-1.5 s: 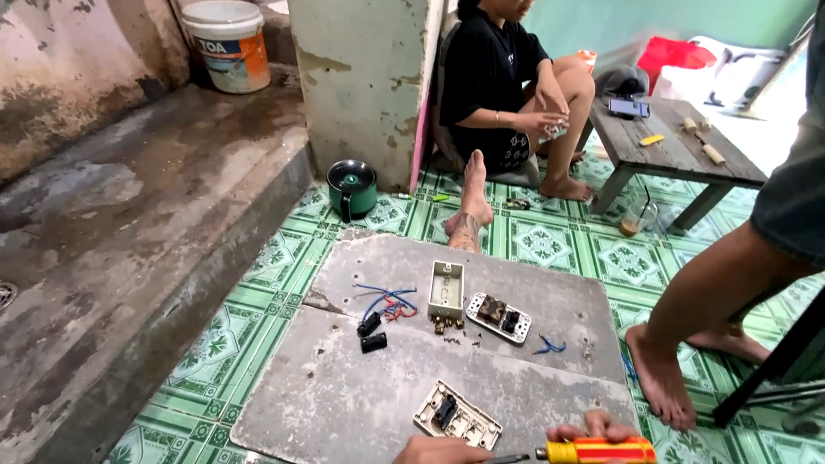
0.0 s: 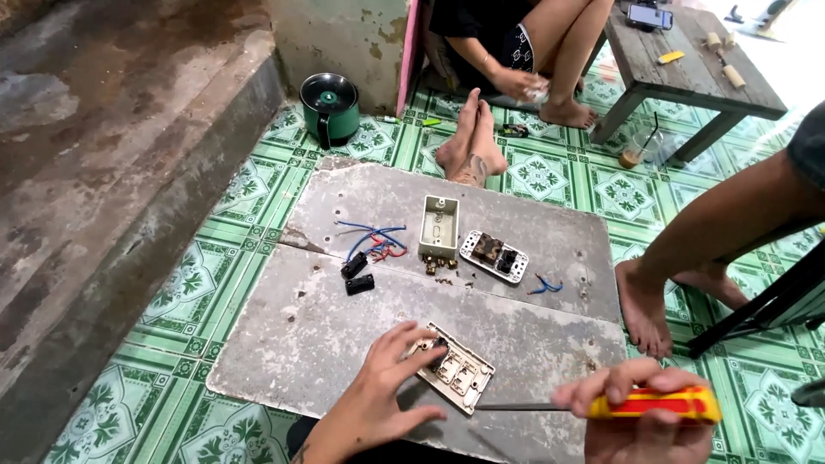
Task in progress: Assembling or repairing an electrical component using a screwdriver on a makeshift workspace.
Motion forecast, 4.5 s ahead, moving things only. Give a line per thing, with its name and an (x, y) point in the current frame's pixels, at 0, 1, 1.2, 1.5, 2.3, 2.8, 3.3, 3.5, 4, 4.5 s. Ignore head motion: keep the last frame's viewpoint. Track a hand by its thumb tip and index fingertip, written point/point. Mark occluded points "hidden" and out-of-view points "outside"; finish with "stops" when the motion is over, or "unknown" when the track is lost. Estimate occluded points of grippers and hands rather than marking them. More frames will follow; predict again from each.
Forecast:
yellow and red screwdriver: (612, 406) (481, 341) (485, 338) (486, 336) (496, 332) (468, 342) (459, 358) (454, 364) (472, 353) (482, 343)
left hand: (448, 415)/(447, 348) (441, 405)/(441, 346) (442, 406)/(442, 346) (443, 404)/(442, 345) (438, 396)/(454, 354) stops
right hand: (652, 411)/(646, 385) (487, 323)/(490, 318) (495, 320)/(498, 317) (496, 317)/(499, 313) (513, 306)/(513, 302) (455, 342)/(476, 321) (443, 362)/(467, 326) (444, 371)/(459, 338) (462, 371)/(488, 327) (479, 347)/(507, 303)

